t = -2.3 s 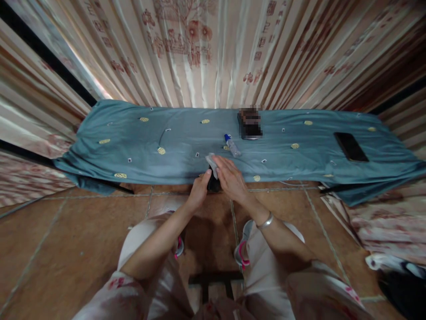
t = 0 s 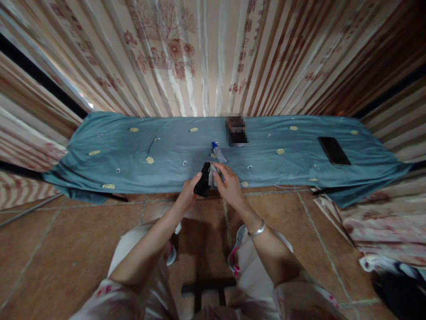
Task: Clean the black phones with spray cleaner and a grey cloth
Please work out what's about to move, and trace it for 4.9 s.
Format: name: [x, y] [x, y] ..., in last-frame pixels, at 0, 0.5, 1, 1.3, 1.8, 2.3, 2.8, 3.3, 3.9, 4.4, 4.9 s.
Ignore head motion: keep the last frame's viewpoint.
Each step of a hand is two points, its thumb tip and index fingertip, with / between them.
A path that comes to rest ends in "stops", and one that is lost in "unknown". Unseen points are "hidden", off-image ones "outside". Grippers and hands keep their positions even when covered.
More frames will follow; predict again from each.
black flip phone: [203, 180] [200, 187] [193, 174] [186, 175] [184, 174] [185, 175] [198, 184] [197, 193] [185, 175] [197, 194] [197, 189]
grey cloth: [213, 175] [202, 171] [189, 180] [190, 182] [188, 181] [196, 180] [204, 166] [195, 173] [182, 187] [198, 180] [207, 178]
left hand: [202, 171]/[207, 177] [195, 170]/[202, 175] [186, 170]/[195, 177] [180, 170]/[191, 173] [178, 172]/[187, 172] [177, 172]/[188, 170] [194, 177]/[202, 180] [198, 181]/[203, 184] [172, 170]/[190, 181] [194, 179]/[200, 180] [201, 187]/[202, 186]
right hand: [215, 173]/[210, 163] [206, 183]/[196, 172] [194, 195]/[180, 186] [196, 189]/[188, 180] [192, 188]/[186, 178] [197, 185]/[191, 172] [206, 170]/[200, 168] [199, 182]/[192, 168] [191, 200]/[176, 187] [201, 181]/[194, 169] [207, 173]/[198, 171]

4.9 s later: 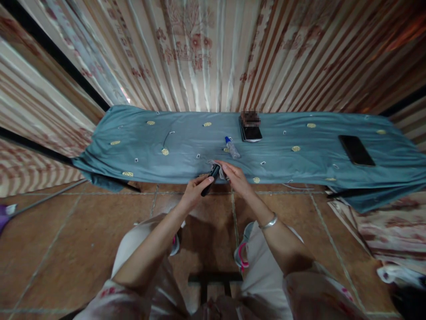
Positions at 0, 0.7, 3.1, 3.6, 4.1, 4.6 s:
black flip phone: [210, 180] [201, 172] [197, 171] [198, 173] [200, 173] [204, 191]
grey cloth: [220, 169] [215, 165] [216, 187] [214, 194] [217, 196] [224, 205]
left hand: [215, 178]/[215, 178] [208, 178]/[190, 155] [191, 164]/[190, 161] [199, 176]/[193, 161] [177, 166]/[193, 165] [192, 175]/[211, 190]
right hand: [221, 164]/[212, 163] [214, 172]/[212, 162] [207, 170]/[204, 179] [201, 181]/[200, 171] [201, 190]/[199, 176] [209, 204]/[202, 185]

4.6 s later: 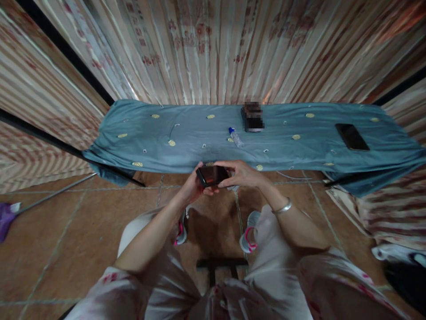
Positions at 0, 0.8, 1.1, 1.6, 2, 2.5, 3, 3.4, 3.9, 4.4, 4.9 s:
black flip phone: [213, 175] [204, 167] [201, 163] [207, 158] [210, 157] [203, 154] [216, 164] [211, 161] [214, 163] [215, 164] [221, 169]
grey cloth: [233, 186] [237, 155] [234, 161] [231, 143] [216, 145] [208, 158] [214, 155] [211, 158] [214, 157] [222, 150] [225, 151]
left hand: [201, 160]/[219, 175] [197, 166]/[211, 162] [193, 162]/[207, 157] [197, 158]/[208, 152] [202, 156]/[209, 148] [201, 155]/[204, 149] [216, 164]/[213, 154] [214, 164]/[209, 153] [216, 165]/[211, 155] [220, 168]/[215, 156] [223, 175]/[220, 160]
right hand: [218, 185]/[211, 169] [236, 144]/[234, 143] [229, 150]/[226, 146] [225, 143]/[223, 150] [218, 151]/[211, 148] [212, 163]/[202, 155] [218, 156]/[208, 152] [216, 161]/[206, 158] [218, 159]/[208, 155] [224, 154]/[215, 150] [227, 153]/[222, 154]

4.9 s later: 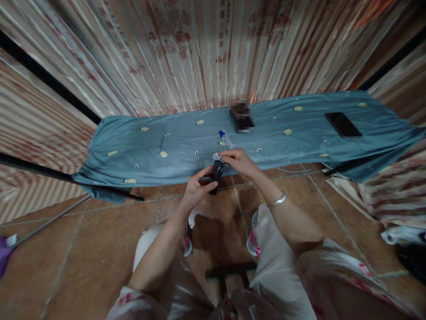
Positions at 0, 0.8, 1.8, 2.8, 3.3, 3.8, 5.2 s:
black flip phone: [216, 176] [198, 165] [205, 166] [222, 175] [213, 178] [210, 173] [211, 175]
grey cloth: [218, 157] [209, 171] [221, 166] [239, 161] [231, 164] [229, 146] [208, 160]
left hand: [218, 183]/[214, 167] [200, 166]/[195, 161] [202, 169]/[203, 162] [208, 170]/[223, 178] [205, 169]/[221, 177] [202, 165]/[216, 173] [205, 165]/[216, 169]
right hand: [220, 158]/[215, 160] [207, 169]/[203, 165] [216, 153]/[217, 162] [230, 140]/[228, 151] [223, 144]/[223, 151] [229, 144]/[228, 145] [214, 169]/[203, 162]

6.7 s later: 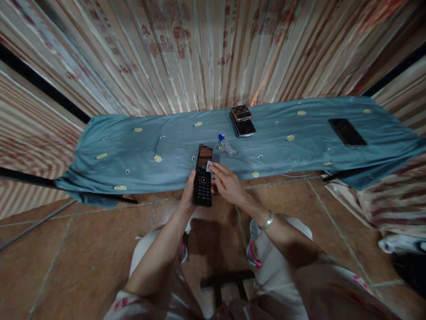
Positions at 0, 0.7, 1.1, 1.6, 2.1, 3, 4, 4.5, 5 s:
black flip phone: [203, 176] [210, 181] [214, 185] [216, 184] [210, 181] [210, 180] [210, 183] [207, 175] [203, 174]
grey cloth: [209, 166] [206, 169] [213, 160] [224, 154] [222, 156] [210, 164] [206, 170] [204, 175] [202, 178]
left hand: [195, 168]/[209, 176] [202, 172]/[209, 173] [209, 173]/[221, 187] [211, 173]/[223, 190] [205, 170]/[215, 182] [204, 172]/[214, 178] [204, 173]/[212, 176] [203, 171]/[210, 175] [200, 170]/[205, 177]
right hand: [215, 177]/[205, 167] [215, 181]/[200, 171] [222, 172]/[210, 162] [229, 164]/[220, 153] [226, 167]/[217, 156] [219, 176]/[206, 165] [213, 182]/[201, 171] [211, 186]/[199, 177] [210, 189]/[198, 179]

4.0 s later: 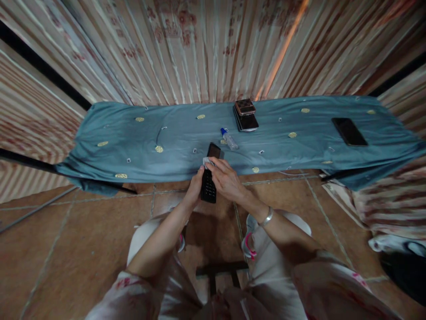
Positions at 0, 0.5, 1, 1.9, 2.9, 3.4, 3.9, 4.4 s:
black flip phone: [210, 175] [207, 167] [204, 165] [194, 161] [192, 164] [191, 165] [195, 166] [199, 165]
grey cloth: [207, 162] [204, 166] [202, 169] [198, 179] [196, 177] [197, 178] [201, 175] [204, 172]
left hand: [205, 165]/[212, 169] [203, 162]/[210, 168] [201, 162]/[205, 169] [188, 158]/[202, 165] [185, 163]/[199, 161] [185, 164]/[197, 162] [190, 162]/[197, 165] [192, 163]/[198, 165]
right hand: [213, 174]/[201, 163] [211, 177]/[200, 168] [210, 180]/[199, 171] [206, 189]/[195, 184] [207, 192]/[193, 183] [207, 193]/[193, 182] [210, 186]/[198, 175] [212, 182]/[201, 173]

